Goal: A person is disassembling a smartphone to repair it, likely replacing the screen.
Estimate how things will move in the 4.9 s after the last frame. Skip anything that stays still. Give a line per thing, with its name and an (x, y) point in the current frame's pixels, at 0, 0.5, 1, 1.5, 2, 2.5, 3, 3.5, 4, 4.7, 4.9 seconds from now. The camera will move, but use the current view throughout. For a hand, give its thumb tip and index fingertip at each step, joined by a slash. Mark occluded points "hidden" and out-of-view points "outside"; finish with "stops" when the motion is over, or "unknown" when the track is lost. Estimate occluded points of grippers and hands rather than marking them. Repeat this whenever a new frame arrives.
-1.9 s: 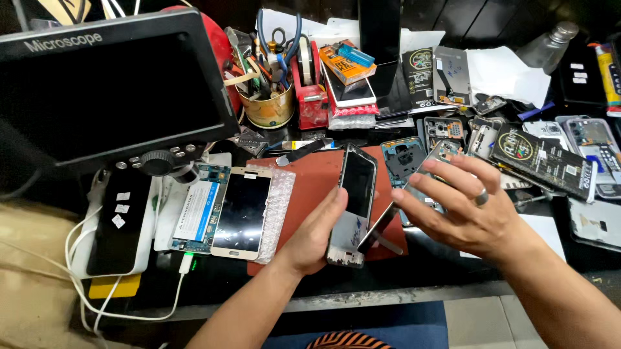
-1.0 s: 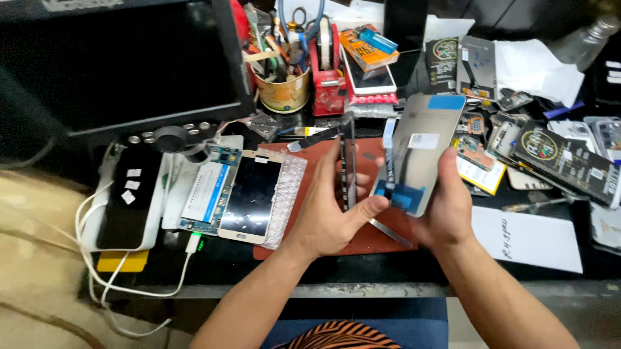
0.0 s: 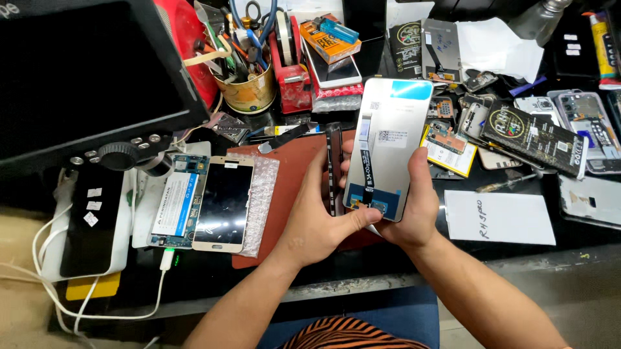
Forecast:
opened smartphone body: (335, 171) (333, 171) (334, 171) (320, 192) (340, 218) (330, 212) (326, 212) (319, 199) (285, 178) (273, 173) (272, 175)
replacement screen with flex cable: (388, 148) (382, 155) (382, 158) (391, 140) (371, 135) (350, 123) (347, 122) (406, 116) (395, 144) (356, 210) (356, 210)
left hand: (383, 218)/(336, 141) (381, 219)/(328, 140) (379, 223)/(325, 142) (319, 175)/(311, 148) (360, 203)/(351, 177) (336, 181)/(333, 190) (335, 180)/(332, 189) (288, 161)/(273, 144) (222, 160)/(249, 124) (219, 168)/(240, 125) (221, 168)/(240, 126)
right hand: (429, 146)/(357, 139) (418, 156)/(348, 148) (413, 156)/(342, 154) (418, 136)/(392, 122) (382, 139)/(375, 126) (341, 191)/(356, 123) (342, 188)/(348, 134) (413, 151)/(410, 120) (381, 189)/(380, 147) (367, 249)/(391, 178) (368, 249)/(391, 178)

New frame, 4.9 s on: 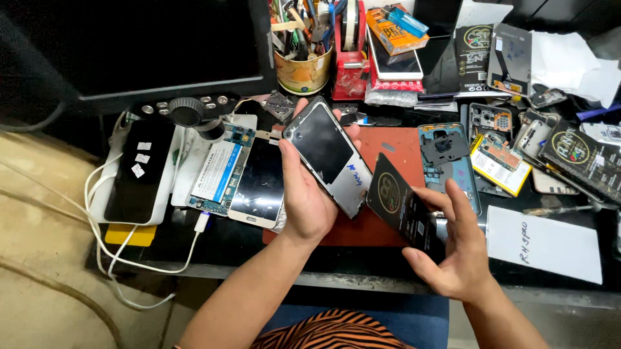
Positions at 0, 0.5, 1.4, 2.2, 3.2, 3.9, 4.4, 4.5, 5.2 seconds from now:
opened smartphone body: (329, 158) (329, 157) (347, 166) (345, 178) (334, 177) (347, 174) (352, 177) (351, 178) (369, 149)
replacement screen with flex cable: (405, 208) (405, 206) (468, 172) (359, 167) (337, 170) (353, 166) (358, 170) (358, 171) hidden
left hand: (282, 142)/(304, 103) (284, 143)/(304, 102) (301, 147)/(319, 108) (323, 155)/(338, 117) (316, 139)/(341, 129) (345, 150)/(358, 130) (352, 159)/(356, 135) (352, 162)/(354, 136) (350, 155)/(330, 119)
right hand: (410, 250)/(451, 182) (412, 249)/(455, 179) (454, 235)/(518, 160) (357, 224)/(388, 153) (378, 219)/(360, 203) (390, 212)/(383, 194) (397, 224)/(387, 202) (393, 229)/(386, 207) (413, 194)/(410, 181)

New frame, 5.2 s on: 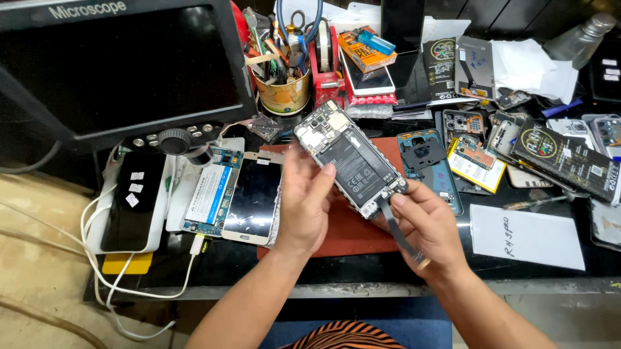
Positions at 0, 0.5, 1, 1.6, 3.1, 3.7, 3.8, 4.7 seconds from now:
opened smartphone body: (349, 160) (342, 165) (339, 174) (360, 188) (376, 193) stops
left hand: (331, 167)/(311, 135) (321, 164)/(332, 144) (305, 163)/(357, 152) (334, 182)/(359, 155) (370, 211)/(374, 178) stops
right hand: (395, 199)/(391, 186) (373, 232)/(373, 225) (372, 234)/(369, 231) (359, 218)/(376, 179) (365, 182)/(380, 125) (366, 183)/(381, 124) (366, 182)/(381, 124) (373, 183)/(382, 123)

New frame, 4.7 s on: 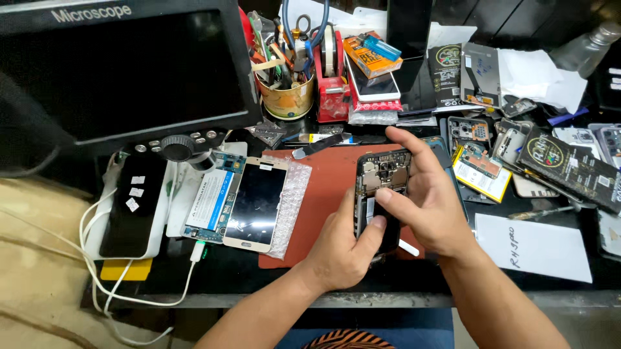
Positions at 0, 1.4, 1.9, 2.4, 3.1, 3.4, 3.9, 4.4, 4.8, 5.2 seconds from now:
opened smartphone body: (382, 202) (384, 202) (369, 196) (367, 192) (366, 191) stops
left hand: (379, 219)/(381, 187) (386, 221)/(383, 193) (371, 209)/(369, 187) (369, 212)/(367, 187) (369, 213)/(367, 192) (374, 216)/(365, 192) (355, 211)/(361, 188) (351, 212)/(360, 188) (352, 213)/(358, 180) (355, 213)/(362, 194)
right hand: (378, 191)/(387, 130) (374, 191)/(388, 132) (387, 186)/(407, 149) (375, 208)/(363, 185) (373, 214)/(361, 187) (375, 222)/(359, 187) (364, 240)/(352, 187) (354, 243)/(351, 186) (356, 241)/(352, 189) (357, 243)/(354, 191)

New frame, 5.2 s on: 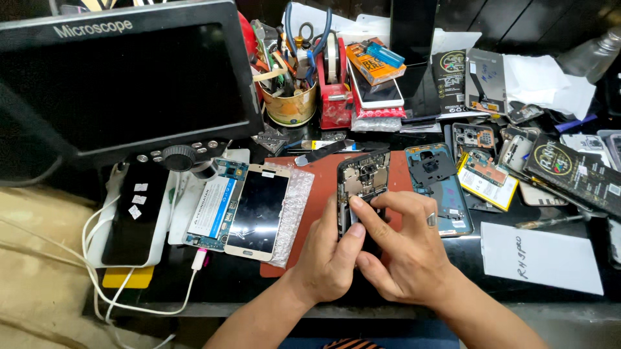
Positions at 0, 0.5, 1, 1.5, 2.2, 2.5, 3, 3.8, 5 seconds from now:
opened smartphone body: (364, 202) (357, 199) (358, 199) (360, 202) (356, 208) (359, 210) (375, 221) (376, 223) (359, 211)
left hand: (358, 225)/(364, 205) (351, 219)/(357, 185) (355, 221)/(357, 193) (350, 209)/(356, 174) (342, 200)/(356, 175) (345, 201)/(361, 177) (363, 216)/(380, 184) (366, 219)/(380, 183) (332, 191)/(377, 185)
right hand: (360, 255)/(356, 202) (357, 252)/(359, 196) (352, 247)/(358, 193) (349, 241)/(361, 189) (434, 200)/(434, 184) (428, 198)/(429, 190) (403, 174)/(401, 170) (397, 172)/(394, 162) (447, 190)/(427, 164)

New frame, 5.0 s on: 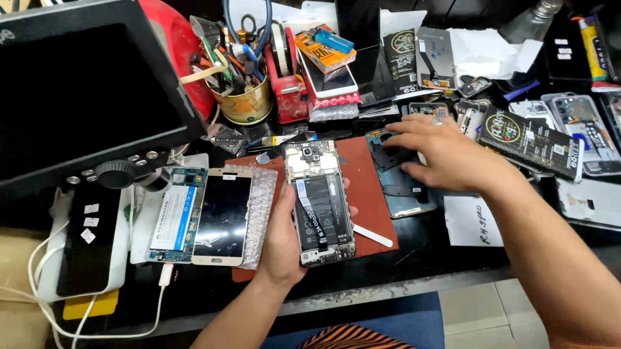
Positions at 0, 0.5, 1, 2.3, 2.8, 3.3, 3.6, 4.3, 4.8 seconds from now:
opened smartphone body: (319, 202) (324, 206) (336, 213) (332, 224) (333, 226) (305, 202) (270, 191) (299, 200) (304, 205)
black plastic motherboard cover: (390, 152) (396, 151) (338, 173) (335, 186) (333, 187) (292, 166) (245, 159) (283, 165) (290, 169)
small worn screwdriver: (509, 185) (509, 185) (509, 185) (509, 185) (509, 185) (509, 185) (509, 185) (495, 178) (416, 174)
left hand: (289, 185)/(335, 173) (301, 190)/(331, 175) (327, 208)/(338, 173) (319, 197)/(324, 198) (317, 197)/(324, 200) (282, 181)/(288, 180) (236, 174)/(228, 169) (274, 180)/(261, 169) (280, 183)/(265, 170)
right hand: (407, 169)/(385, 146) (412, 165)/(389, 137) (354, 196)/(337, 169) (378, 176)/(364, 144) (361, 177)/(361, 185) (418, 145)/(417, 136) (358, 224)/(356, 217) (500, 180)/(499, 176) (416, 183)/(402, 176)

